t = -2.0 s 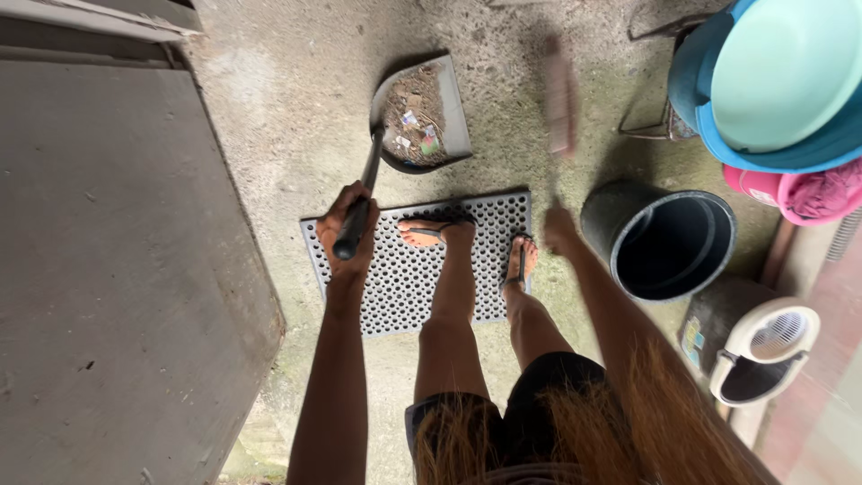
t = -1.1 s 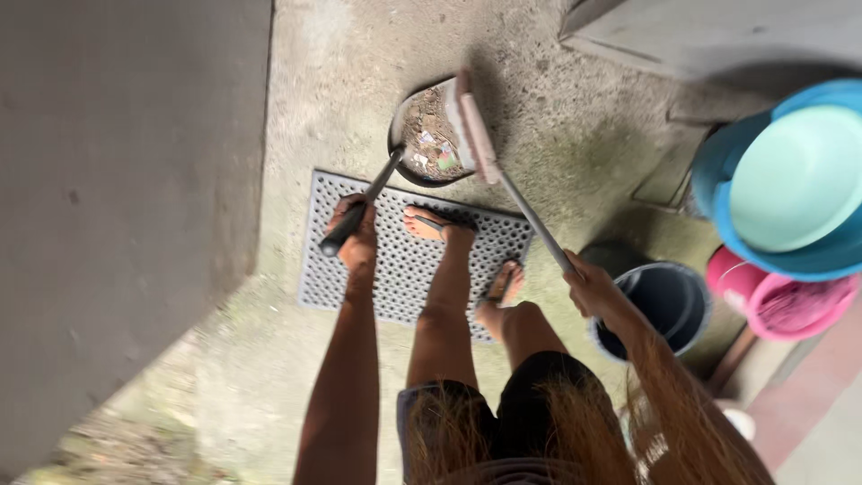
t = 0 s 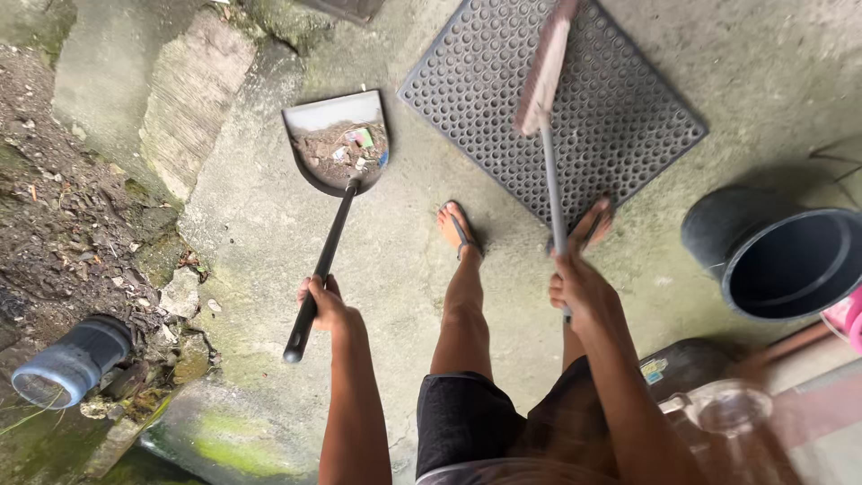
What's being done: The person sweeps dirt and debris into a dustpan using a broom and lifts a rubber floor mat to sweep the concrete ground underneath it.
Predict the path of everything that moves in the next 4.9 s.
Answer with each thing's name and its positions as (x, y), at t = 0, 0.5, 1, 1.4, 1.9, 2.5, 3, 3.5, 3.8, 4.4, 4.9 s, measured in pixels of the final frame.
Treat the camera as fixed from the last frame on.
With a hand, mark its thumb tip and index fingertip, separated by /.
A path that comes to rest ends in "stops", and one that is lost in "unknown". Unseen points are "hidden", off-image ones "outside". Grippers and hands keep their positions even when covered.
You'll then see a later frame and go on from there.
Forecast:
pink broom with gray handle: (547, 143) (487, 143) (458, 110) (474, 125) (526, 146) outside outside (861, 57) (659, 104) (535, 114) outside
long-handled dark dustpan: (339, 148) (334, 153) (334, 153) (334, 153) (334, 153) (334, 153) (334, 153) (334, 153) (334, 153) (342, 149) (428, 66)
gray perforated rubber mat: (555, 101) (555, 101) (533, 105) (544, 121) (677, 8) outside outside outside stops
left hand: (312, 276)/(310, 280) (493, 223)/(491, 222) (447, 203)/(441, 193) (456, 229)/(451, 218) (513, 299)/(507, 277) (784, 202)/(754, 197) outside outside (549, 210)/(523, 209) (310, 253)/(308, 258) (394, 184)/(391, 185)
right hand: (552, 256)/(550, 265) (490, 270)/(483, 269) (579, 226)/(598, 224) (604, 229)/(604, 228) outside outside outside outside (709, 173)/(703, 177) (585, 190)/(594, 194) (723, 81)/(727, 97)

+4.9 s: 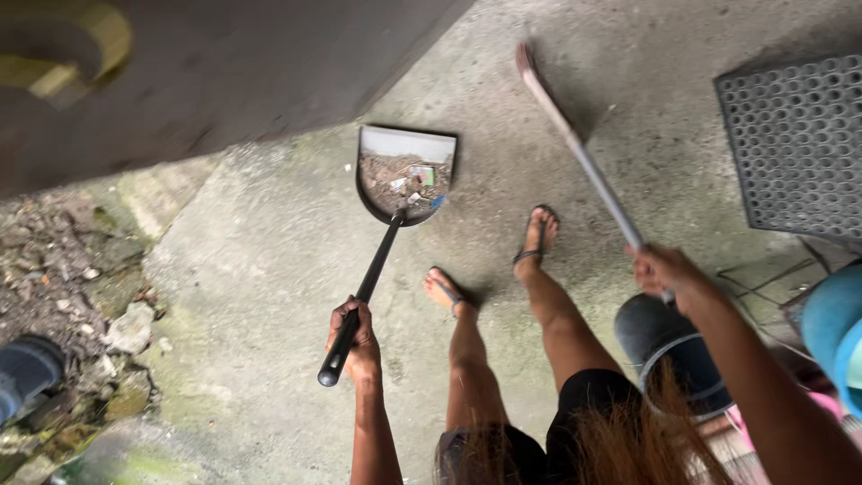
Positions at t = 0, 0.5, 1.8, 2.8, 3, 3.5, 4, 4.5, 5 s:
pink broom with gray handle: (582, 156) (571, 111) (584, 103) (546, 127) (500, 178) (473, 165) (426, 169) (398, 187) (471, 210)
long-handled dark dustpan: (405, 176) (479, 151) (462, 149) (438, 170) (418, 195) (388, 216) (376, 229) (380, 242) (381, 244)
left hand: (361, 305)/(358, 305) (463, 228)/(462, 224) (445, 233)/(439, 234) (397, 281)/(393, 283) (382, 294)/(377, 294) (342, 331)/(338, 332) (331, 351)/(324, 353) (342, 372)/(335, 375) (350, 381)/(347, 384)
right hand: (629, 249)/(633, 260) (592, 199)/(602, 179) (609, 199)/(617, 173) (602, 223)/(601, 192) (538, 251)/(537, 224) (503, 231)/(503, 209) (489, 250)/(482, 221) (470, 243)/(455, 218) (557, 286)/(547, 257)

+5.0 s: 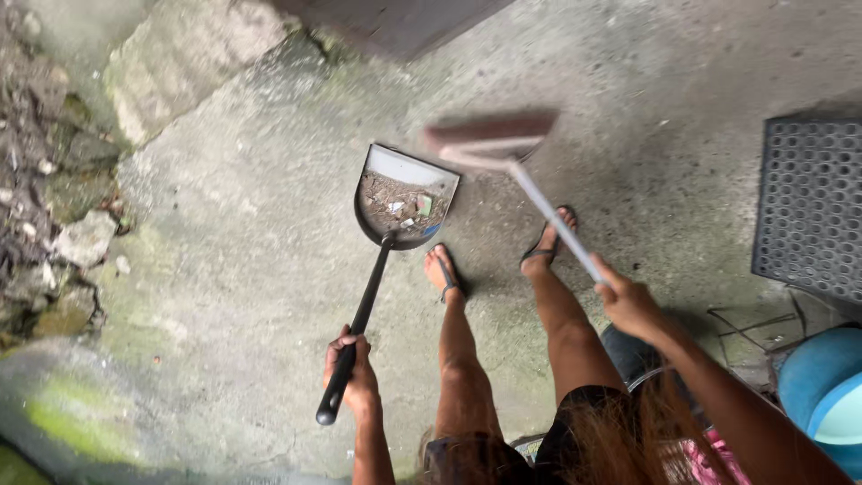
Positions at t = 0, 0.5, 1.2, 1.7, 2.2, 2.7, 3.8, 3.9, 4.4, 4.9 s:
pink broom with gray handle: (525, 182) (607, 116) (715, 117) (743, 167) (634, 189) (542, 225) (576, 267) (616, 267) (611, 290) (620, 311)
long-handled dark dustpan: (403, 199) (515, 127) (606, 102) (620, 120) (595, 143) (515, 192) (561, 235) (571, 237) (602, 258) (627, 284)
left hand: (359, 333)/(356, 335) (450, 249)/(447, 251) (519, 221)/(516, 220) (524, 228)/(518, 229) (498, 252)/(497, 252) (442, 281)/(437, 279) (487, 295)/(486, 290) (492, 298)/(492, 294) (518, 314)/(521, 313) (538, 346)/(543, 347)
right hand: (598, 280)/(594, 248) (624, 204)/(625, 177) (699, 203)/(706, 179) (720, 261)/(727, 242) (647, 297)/(651, 275) (569, 318)/(567, 303) (592, 366)/(587, 347) (622, 371)/(623, 350) (622, 390)/(619, 368) (620, 406)/(618, 382)

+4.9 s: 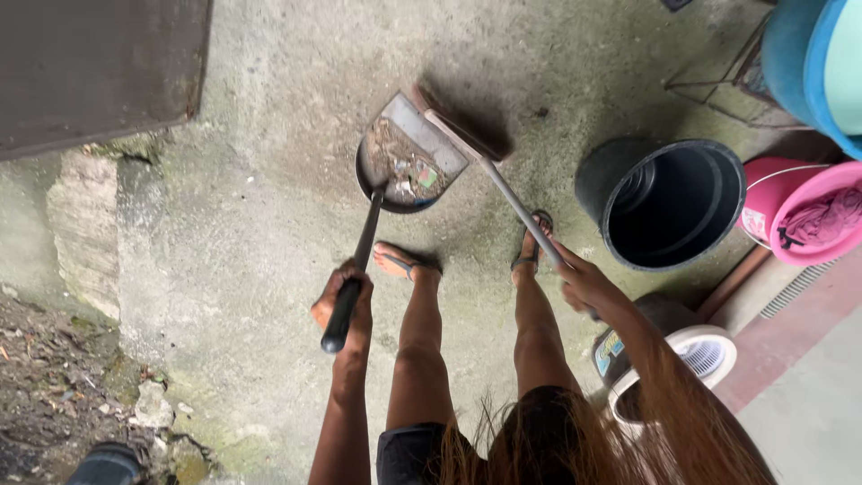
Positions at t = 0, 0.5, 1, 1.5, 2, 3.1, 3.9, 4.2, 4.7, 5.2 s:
pink broom with gray handle: (494, 175) (524, 181) (518, 190) (541, 196) (527, 134) (452, 254) (333, 230) (379, 224) (357, 219) (342, 214)
long-handled dark dustpan: (407, 158) (440, 174) (466, 185) (479, 223) (454, 235) (450, 255) (446, 244) (447, 237) (474, 227) (481, 226)
left hand: (364, 279)/(363, 278) (399, 285)/(394, 280) (425, 297)/(422, 292) (453, 330)/(449, 327) (446, 355)/(443, 355) (477, 334)/(473, 326) (373, 301)/(364, 295) (385, 281)/(383, 269) (374, 281)/(367, 262) (371, 289)/(358, 259)
right hand: (556, 266)/(550, 243) (580, 261)/(573, 243) (563, 264)/(561, 244) (568, 266)/(561, 245) (572, 215)/(565, 188) (534, 343)/(519, 317) (521, 395)/(521, 360) (574, 374)/(577, 344) (618, 344)/(625, 321) (619, 336)/(629, 316)

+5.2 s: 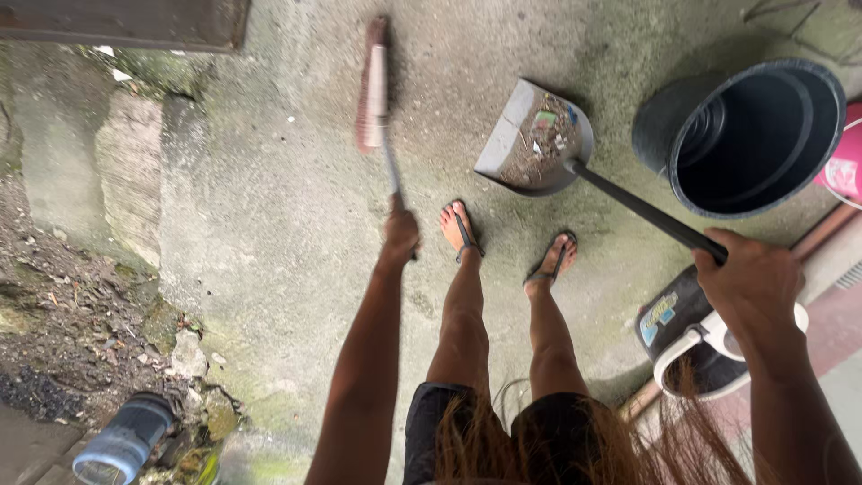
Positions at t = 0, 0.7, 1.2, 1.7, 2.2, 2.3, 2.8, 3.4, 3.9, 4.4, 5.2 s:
pink broom with gray handle: (387, 139) (438, 134) (442, 118) (463, 151) (474, 150) (510, 177) (489, 109) (539, 84) (548, 112) (551, 193) (511, 186)
long-handled dark dustpan: (540, 140) (548, 134) (548, 133) (573, 139) (596, 166) (598, 166) (599, 176) (599, 207) (608, 221) (615, 240) (599, 304)
left hand: (413, 220)/(400, 190) (416, 219)/(412, 203) (436, 210)/(427, 177) (460, 250)/(452, 213) (474, 241)/(471, 218) (496, 265)/(495, 241) (477, 202)/(479, 183) (501, 170)/(506, 133) (484, 189)/(485, 165) (484, 250)/(490, 229) (461, 258)/(461, 235)
right hand: (698, 254)/(711, 233) (701, 254)/(715, 241) (703, 252)/(717, 240) (719, 281)/(731, 267) (727, 322)/(737, 304) (726, 327)/(736, 309) (711, 355)/(724, 340) (664, 406)/(676, 400) (643, 422)/(653, 418) (637, 433)/(647, 427) (601, 478)/(610, 472)

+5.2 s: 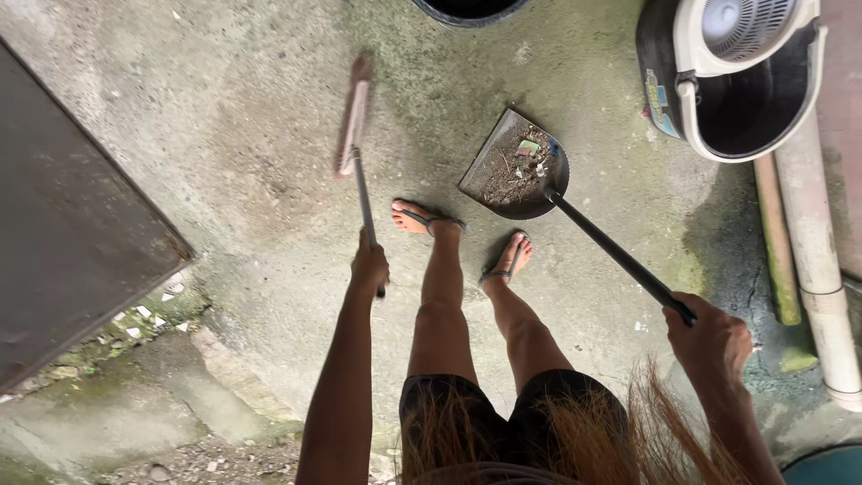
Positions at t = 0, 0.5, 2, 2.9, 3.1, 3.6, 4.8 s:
pink broom with gray handle: (358, 164) (478, 215) (483, 203) (389, 239) (335, 254) (395, 305) (239, 371)
long-handled dark dustpan: (519, 167) (545, 183) (577, 198) (454, 232) (435, 249) (420, 291) (311, 383)
left hand: (380, 246)/(371, 230) (459, 305)/(454, 286) (488, 269)/(478, 248) (371, 308)/(372, 286) (335, 336)/(328, 315) (376, 387)/(376, 368) (271, 435)/(267, 425)
right hand: (671, 311)/(679, 298) (692, 322)/(700, 311) (707, 344)/(706, 321) (576, 361)/(579, 332) (558, 378)/(559, 350) (521, 412)/(524, 382) (413, 470)/(413, 445)

